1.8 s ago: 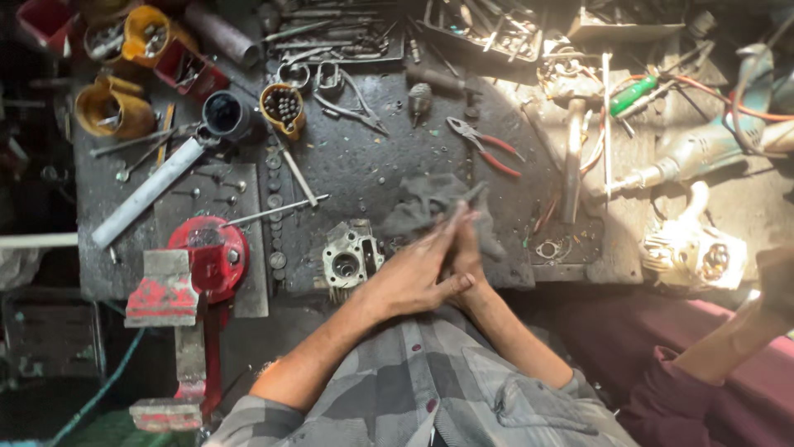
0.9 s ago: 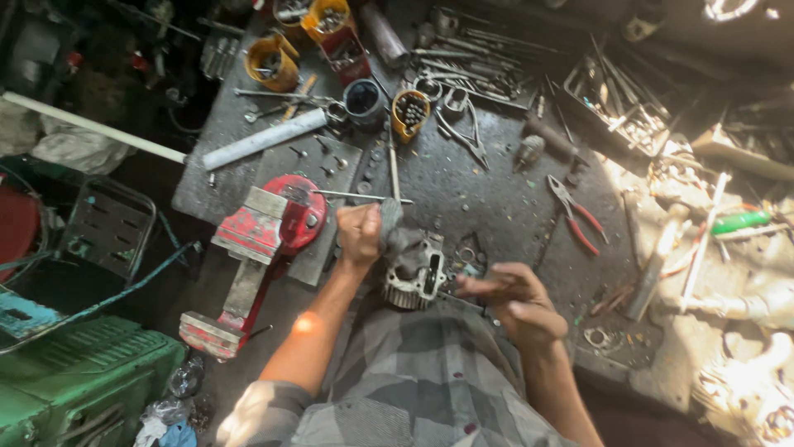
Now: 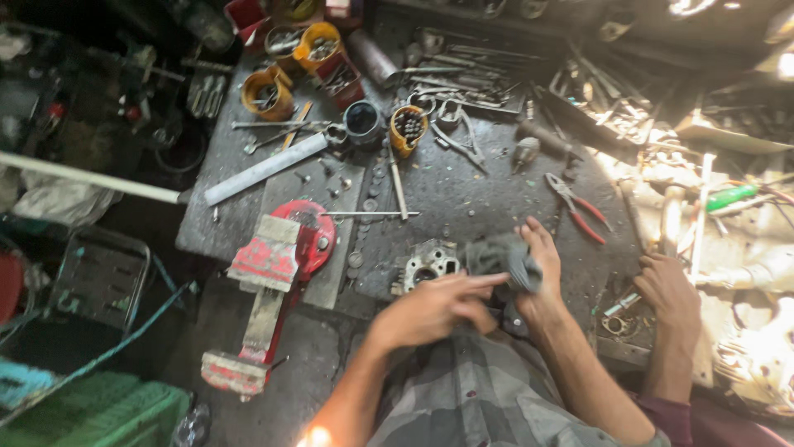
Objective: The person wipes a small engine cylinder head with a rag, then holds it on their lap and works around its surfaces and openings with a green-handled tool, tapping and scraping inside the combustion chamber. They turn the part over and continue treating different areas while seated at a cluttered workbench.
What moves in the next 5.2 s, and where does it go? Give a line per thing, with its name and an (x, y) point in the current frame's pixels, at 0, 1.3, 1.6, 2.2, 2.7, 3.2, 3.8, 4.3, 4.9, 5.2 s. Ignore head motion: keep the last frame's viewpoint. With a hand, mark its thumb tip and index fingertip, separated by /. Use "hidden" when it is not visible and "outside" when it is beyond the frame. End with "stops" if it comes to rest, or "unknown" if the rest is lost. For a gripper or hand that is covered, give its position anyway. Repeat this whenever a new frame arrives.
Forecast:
dark grey rag: (502, 260) (509, 129) stops
small engine cylinder head: (429, 267) (429, 267) (429, 267) (429, 267) (434, 271) (466, 266) (466, 273) (466, 263) (399, 277) (404, 281)
small metal scraper blade: hidden hidden hidden hidden hidden (477, 271) (476, 277) (503, 263) (465, 275) (433, 288)
left hand: (473, 313)/(489, 280) (388, 244)/(380, 235) (387, 243)/(382, 235) (403, 245)/(398, 247) (429, 246)/(403, 247) (481, 240)/(475, 231) (489, 256)/(486, 246) (485, 294)/(454, 234) (422, 298)/(399, 253) (428, 295)/(395, 259)
right hand: (528, 226)/(526, 216) (563, 258)/(548, 250) (556, 247)/(541, 238) (677, 219)/(687, 219) (513, 268)/(507, 255) (483, 276)/(486, 271) (481, 284)/(484, 280) (508, 268)/(510, 263) (470, 278)/(469, 271) (437, 294)/(444, 289)

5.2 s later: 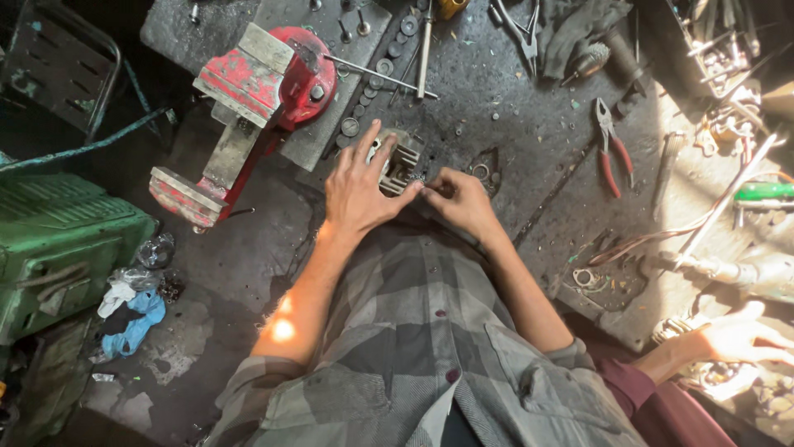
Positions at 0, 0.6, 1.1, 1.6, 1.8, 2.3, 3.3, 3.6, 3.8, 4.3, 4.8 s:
small engine cylinder head: (396, 164) (399, 150) (398, 149) stops
small metal scraper blade: (423, 184) (413, 166) (415, 169) (419, 163) (419, 162) (417, 160) (424, 153) (423, 158) stops
left hand: (416, 187)/(392, 137) (422, 138)/(412, 100) (419, 136)/(408, 104) (423, 124)/(410, 94) (424, 123)/(409, 92) (422, 111)/(408, 90) (422, 118)/(412, 94) stops
right hand: (425, 191)/(433, 189) (419, 174)/(424, 173) (426, 172)/(433, 167) (431, 166)/(437, 158) (431, 164)/(436, 155) (425, 164)/(435, 160) (431, 164)/(441, 161) (428, 166)/(437, 162) (428, 167)/(438, 163) (424, 163)/(434, 163) (422, 164)/(432, 161)

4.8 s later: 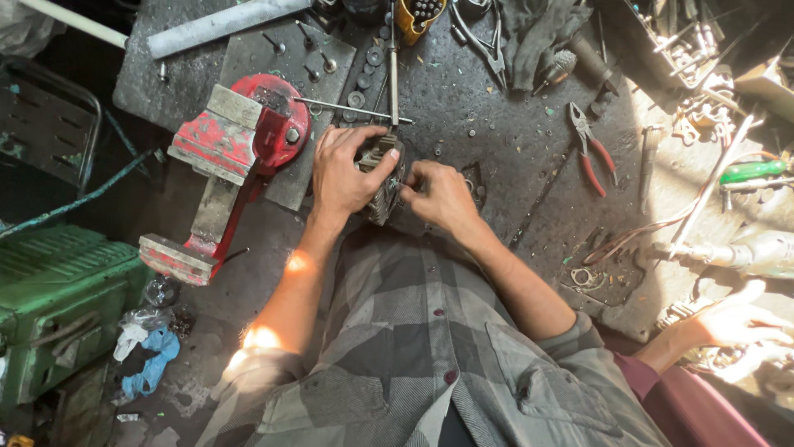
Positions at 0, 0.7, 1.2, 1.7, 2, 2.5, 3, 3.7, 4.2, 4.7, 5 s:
left hand: (395, 152)/(384, 133) (393, 158)/(383, 137) (397, 167)/(387, 143) (393, 159)/(384, 138) (391, 159)/(385, 137) (391, 157)/(385, 134) (393, 161)/(388, 137) (395, 166)/(389, 140) (397, 170)/(390, 143) (395, 162)/(388, 138) (396, 162)/(389, 138)
right hand: (405, 192)/(415, 187) (409, 189)/(415, 183) (417, 185)/(423, 179) (403, 195)/(416, 196) (401, 190)/(413, 192) (396, 189)/(410, 192) (408, 198)/(420, 194) (410, 203)/(423, 200) (414, 207)/(423, 203) (410, 197)/(422, 195) (411, 195)/(420, 189)

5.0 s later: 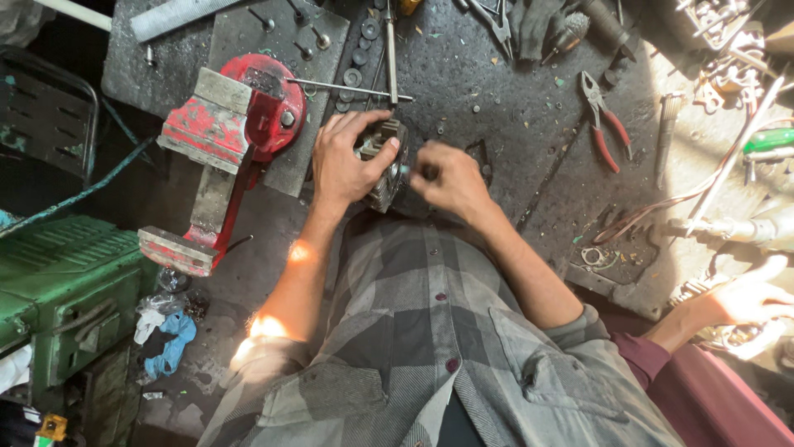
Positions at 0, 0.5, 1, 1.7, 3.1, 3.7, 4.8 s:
small engine cylinder head: (382, 163) (383, 162) (384, 161) (385, 165) (385, 130) (388, 129) (388, 156)
small metal scraper blade: (406, 170) (407, 164) (403, 165) (407, 180) (465, 148) (448, 161) (415, 163)
left hand: (395, 142)/(388, 116) (395, 138)/(388, 114) (396, 137)/(388, 113) (398, 144)/(391, 118) (404, 174)/(377, 99) (410, 169)/(382, 111) (402, 150)/(395, 107)
right hand: (413, 175)/(422, 169) (409, 177)/(420, 175) (403, 179)/(418, 178) (410, 185)/(421, 182) (459, 155)/(463, 140) (445, 171)/(446, 160) (418, 167)/(420, 163)

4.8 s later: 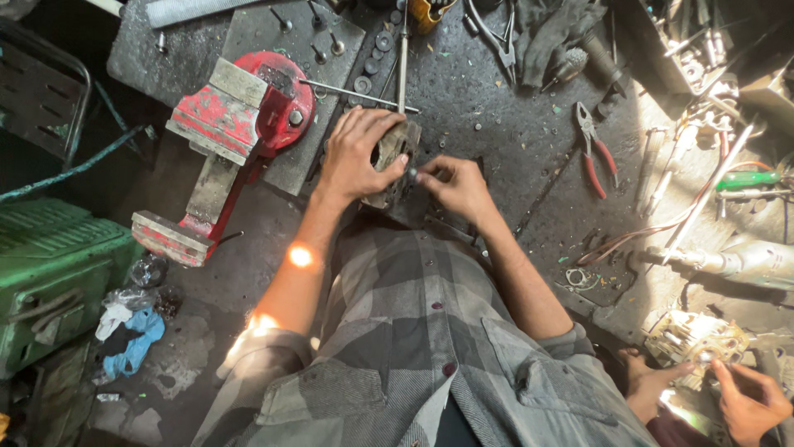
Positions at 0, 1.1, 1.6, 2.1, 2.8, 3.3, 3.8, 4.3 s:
small metal scraper blade: (414, 174) (414, 172) (413, 174) (416, 178) (415, 168) (423, 157) (431, 145) (418, 163)
right hand: (417, 178)/(419, 174) (420, 180)/(424, 175) (422, 182)/(424, 174) (421, 180)/(424, 173) (430, 174)/(428, 166) (430, 169)/(434, 164) (431, 158)/(440, 156) (425, 177)/(426, 163)

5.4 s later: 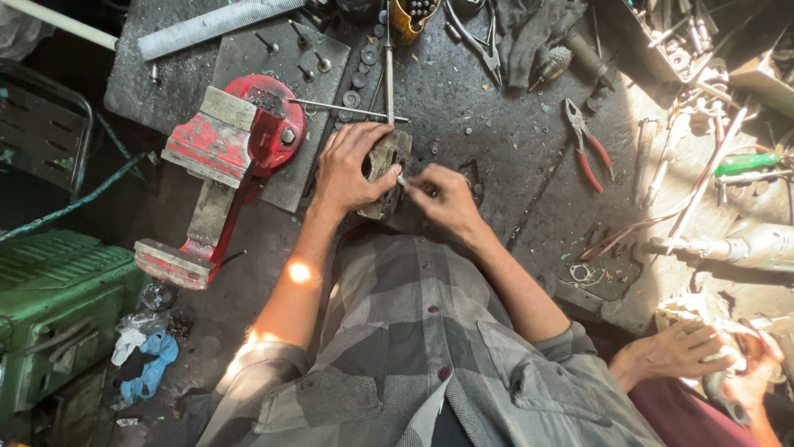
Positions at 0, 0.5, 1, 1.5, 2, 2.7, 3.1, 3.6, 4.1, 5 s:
small metal scraper blade: (403, 181) (407, 171) (408, 170) (406, 171) (401, 179) (406, 174) (403, 176) (402, 164) (404, 175) (406, 175)

